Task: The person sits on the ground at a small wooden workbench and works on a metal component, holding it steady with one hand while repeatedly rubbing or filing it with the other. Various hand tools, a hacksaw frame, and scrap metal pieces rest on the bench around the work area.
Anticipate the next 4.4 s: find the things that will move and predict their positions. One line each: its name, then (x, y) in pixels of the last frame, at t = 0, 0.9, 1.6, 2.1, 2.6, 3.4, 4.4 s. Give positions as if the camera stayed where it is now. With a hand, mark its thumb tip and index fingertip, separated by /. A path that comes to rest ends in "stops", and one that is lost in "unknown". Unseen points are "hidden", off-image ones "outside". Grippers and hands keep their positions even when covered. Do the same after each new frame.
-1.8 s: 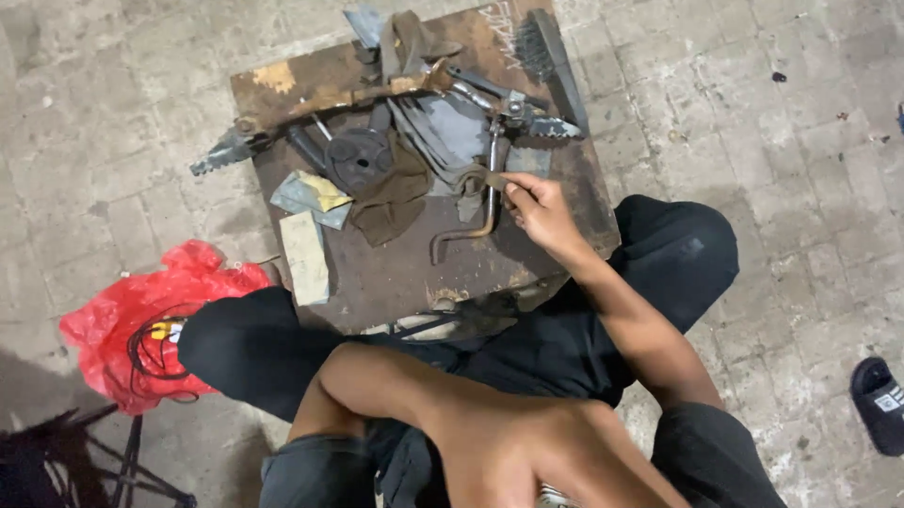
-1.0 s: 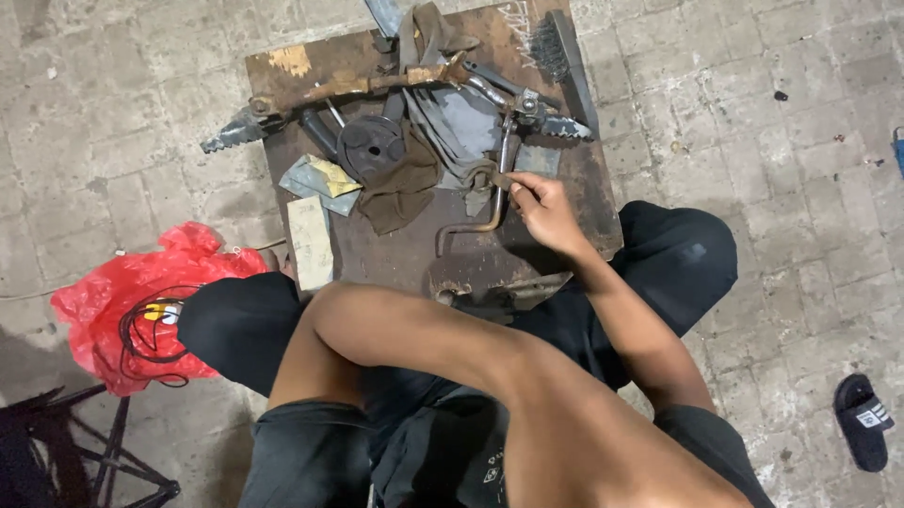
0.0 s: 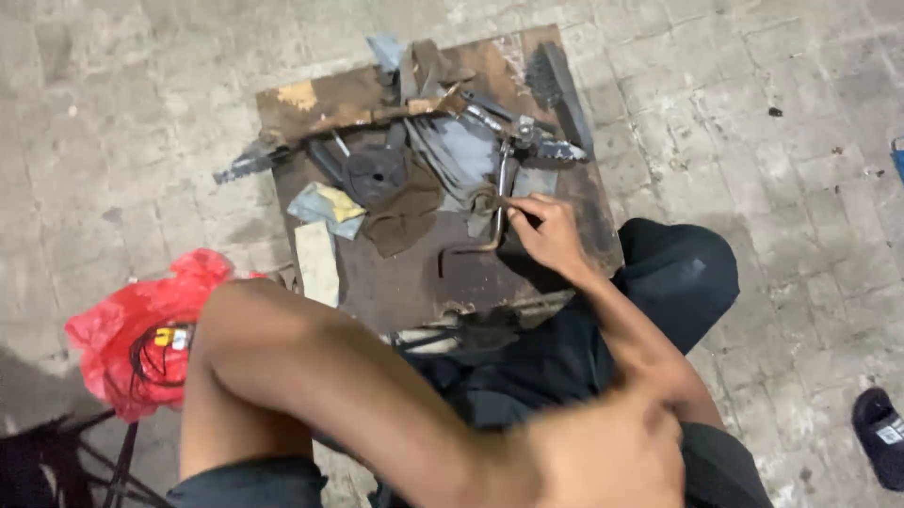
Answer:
small brown sandpaper piece: (500, 203) (489, 223) (487, 212) (479, 222) (494, 207) (477, 219) (482, 208)
left hand: (649, 463)/(633, 468) (453, 240)/(452, 215) (457, 234)/(460, 201) (454, 231)/(452, 203) (456, 226)/(448, 210) (455, 225)/(435, 217) (454, 224)/(436, 216)
right hand: (510, 205)/(499, 196) (499, 233)/(490, 221) (482, 221)/(492, 213) (473, 235)/(492, 233) (484, 226)/(509, 219) (482, 231)/(498, 224) (483, 220)/(489, 212)

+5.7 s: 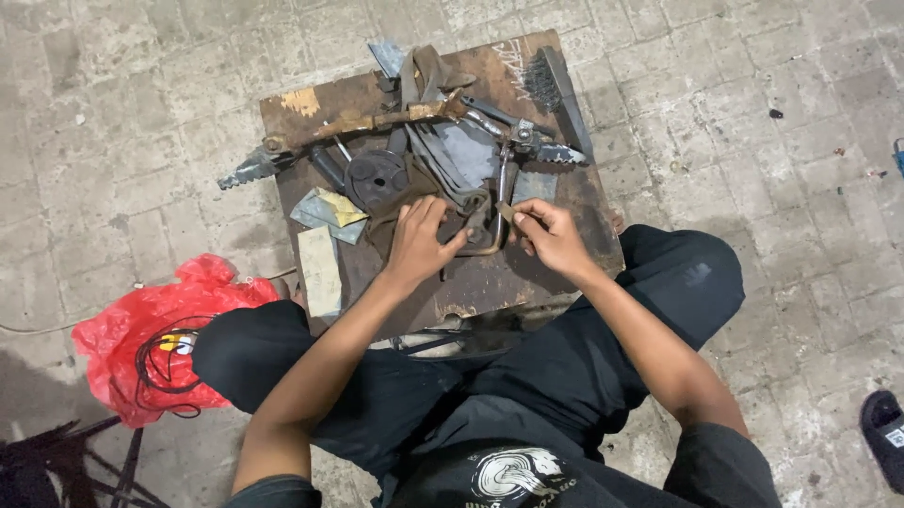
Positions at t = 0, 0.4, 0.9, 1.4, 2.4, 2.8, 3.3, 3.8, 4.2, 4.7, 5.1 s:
small brown sandpaper piece: (506, 212) (506, 211) (511, 211) (498, 225) (517, 212) (497, 233) (497, 251) (488, 244) (502, 236) (502, 234) (497, 248)
left hand: (466, 230)/(452, 219) (486, 235)/(474, 223) (490, 229)/(492, 225) (504, 253)/(500, 197) (479, 242)/(479, 224) (429, 202)/(422, 209) (465, 237)/(494, 219) (478, 253)/(471, 229) (475, 265)/(473, 230) stops
right hand: (520, 217)/(508, 216) (517, 214)/(506, 215) (517, 210)/(509, 210) (506, 229)/(496, 225) (531, 217)/(518, 210) (510, 239)/(508, 232) (502, 254)/(504, 254) (500, 249)/(495, 237) (511, 245)/(502, 234) (505, 247)/(503, 238) (503, 254)/(505, 249)

